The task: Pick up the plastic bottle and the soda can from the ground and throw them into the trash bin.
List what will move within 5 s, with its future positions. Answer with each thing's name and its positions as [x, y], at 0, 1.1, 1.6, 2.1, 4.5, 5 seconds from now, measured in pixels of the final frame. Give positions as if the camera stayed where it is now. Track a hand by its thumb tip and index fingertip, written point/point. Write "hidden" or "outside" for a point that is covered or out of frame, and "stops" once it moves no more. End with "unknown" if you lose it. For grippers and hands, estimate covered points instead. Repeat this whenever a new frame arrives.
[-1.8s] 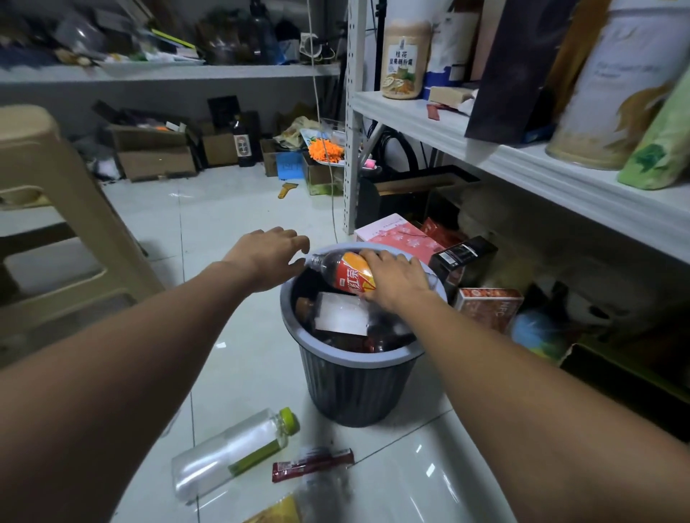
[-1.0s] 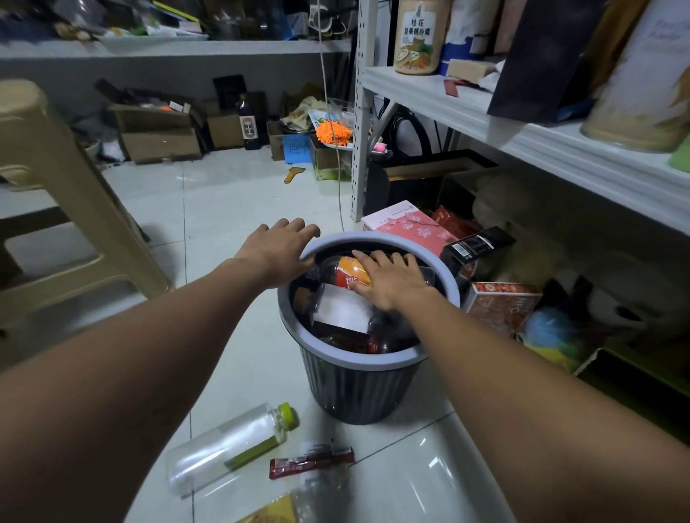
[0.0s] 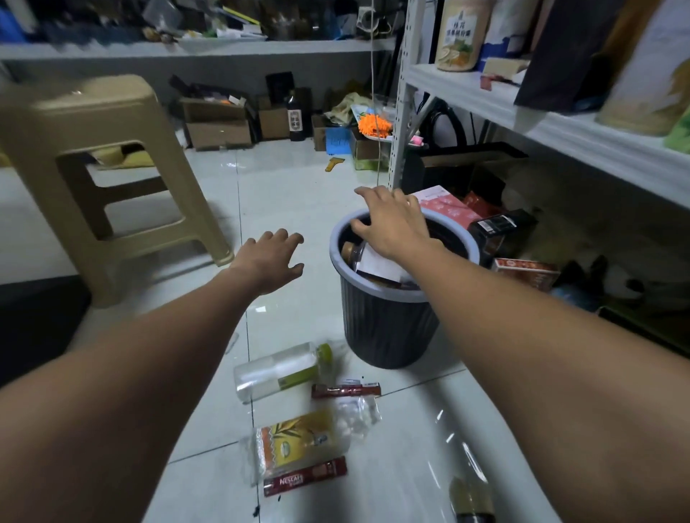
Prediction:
square clear bottle with lime label and cap: [281, 370] [281, 370] [280, 363] [239, 301] hidden hidden
plastic bottle with black label and cap: [473, 514] [473, 514] [473, 514] [473, 514] outside outside
left hand: [302, 261]/[299, 237] [292, 369]/[282, 337] [284, 381]/[276, 347] [250, 322]/[236, 286] unknown
right hand: [355, 213]/[359, 183] [305, 255]/[309, 228] [290, 251]/[293, 225] [315, 253]/[321, 225] [445, 515]/[470, 477] [463, 513]/[472, 461]

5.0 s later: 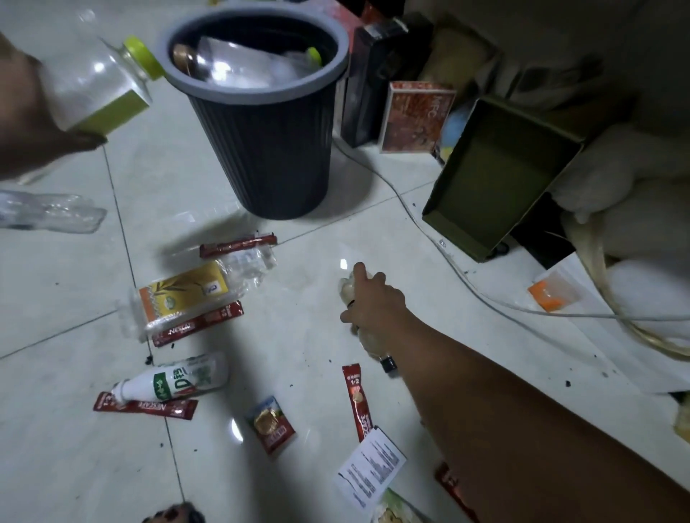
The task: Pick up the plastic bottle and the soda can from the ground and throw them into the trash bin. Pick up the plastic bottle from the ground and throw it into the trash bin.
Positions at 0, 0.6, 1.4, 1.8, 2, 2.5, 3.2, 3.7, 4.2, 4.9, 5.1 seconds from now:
square clear bottle with lime label and cap: hidden outside outside [220, 7] [239, 37] [268, 3] [253, 12] stops
plastic bottle with black label and cap: [367, 321] [402, 76] outside outside outside outside outside [249, 64] [252, 66] [260, 58] [260, 58]
right hand: [345, 316]/[356, 276] [349, 72]/outside outside outside outside outside outside [234, 58]/[209, 6] [225, 62]/outside [65, 15]/outside [20, 15]/outside

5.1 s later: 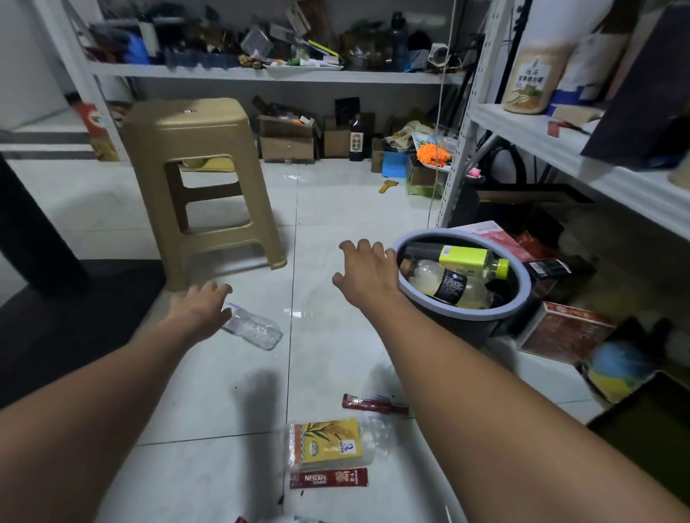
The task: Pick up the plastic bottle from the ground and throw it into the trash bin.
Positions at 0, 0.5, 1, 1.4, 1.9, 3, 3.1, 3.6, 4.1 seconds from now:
clear water bottle with pale label: hidden outside outside outside outside [138, 261] [143, 268] [157, 278] [174, 277]
left hand: [232, 307]/[228, 286] [179, 344]/[173, 319] [72, 479]/[60, 454] outside/[76, 507] outside/[46, 518] [158, 273]/[154, 217] [163, 279]/[158, 225] [174, 285]/[172, 242] [184, 290]/[174, 258]
right hand: [338, 267]/[345, 241] [270, 288]/[280, 263] [146, 343]/[156, 308] [139, 376]/[152, 341] [136, 391]/[144, 359] [240, 222]/[253, 202] [240, 236]/[254, 217] [233, 279]/[242, 263] [232, 312]/[239, 295]

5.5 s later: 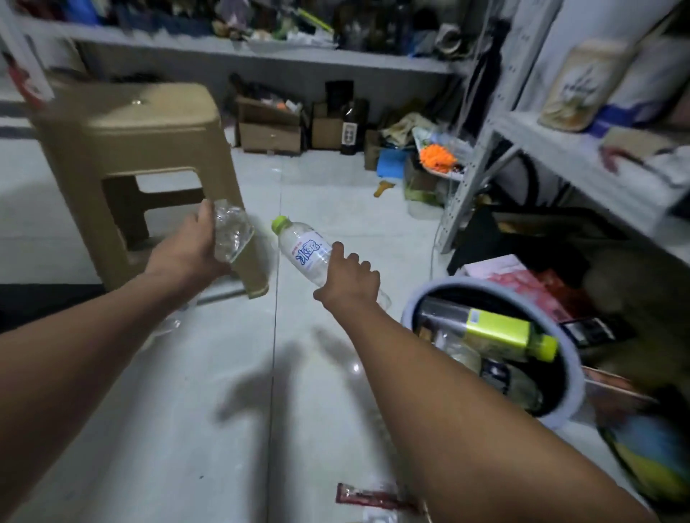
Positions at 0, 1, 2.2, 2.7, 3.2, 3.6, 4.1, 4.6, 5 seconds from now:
clear water bottle with pale label: [207, 264] [400, 272] [497, 342] stops
clear water bottle with green cap and blue-white label: [328, 266] [490, 331] [495, 313] stops
left hand: [234, 266]/[211, 204] [414, 289]/[414, 228] [518, 378]/[543, 329] [528, 329]/[531, 290] [512, 133]/[512, 89] unknown
right hand: [319, 290]/[338, 247] [476, 345]/[506, 305] [582, 304]/[589, 284] [547, 288]/[559, 265] [666, 101]/[668, 80] unknown

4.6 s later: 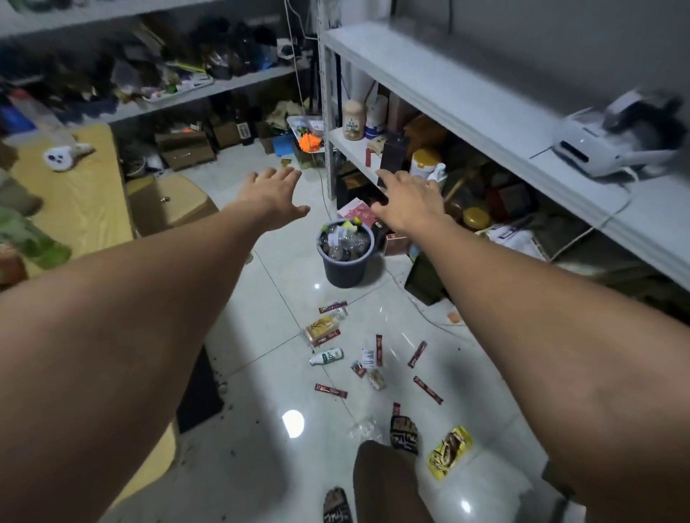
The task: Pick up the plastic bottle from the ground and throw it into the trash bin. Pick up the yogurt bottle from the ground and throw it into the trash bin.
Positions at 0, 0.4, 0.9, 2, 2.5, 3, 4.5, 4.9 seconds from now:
white yogurt bottle with green label: [328, 356] [328, 356] [328, 356] [328, 356] [328, 356] [324, 353] [413, 185] [383, 138]
left hand: [309, 205]/[297, 165] [296, 228]/[281, 182] [345, 318]/[328, 270] [315, 335]/[306, 315] [308, 360]/[301, 346] [306, 348]/[300, 335] [325, 199]/[305, 160] [306, 143]/[293, 114]
right hand: [374, 200]/[382, 165] [376, 233]/[389, 193] [417, 326]/[426, 278] [333, 335]/[338, 313] [328, 366]/[327, 347] [328, 360]/[329, 346] [412, 215]/[430, 175] [380, 162]/[396, 128]

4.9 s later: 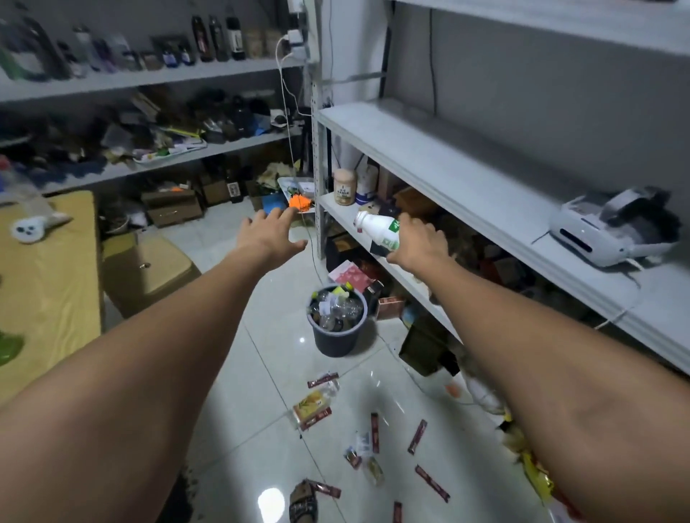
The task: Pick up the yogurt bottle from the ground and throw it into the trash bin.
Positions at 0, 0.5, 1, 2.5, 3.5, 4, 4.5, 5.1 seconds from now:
white yogurt bottle with green label: [387, 232] [344, 193] [338, 188] [340, 286] [349, 292] [349, 295] [345, 291] [345, 291]
left hand: [306, 238]/[293, 206] [299, 194]/[291, 169] [298, 189]/[287, 171] [340, 292]/[339, 272] [349, 295]/[355, 283] [354, 292]/[355, 285] [341, 272]/[338, 256] [334, 209]/[323, 187]
right hand: [385, 258]/[402, 222] [343, 215]/[362, 186] [338, 208]/[352, 183] [340, 292]/[342, 275] [358, 275]/[356, 269] [353, 277]/[351, 272] [356, 270]/[357, 260] [361, 199]/[364, 184]

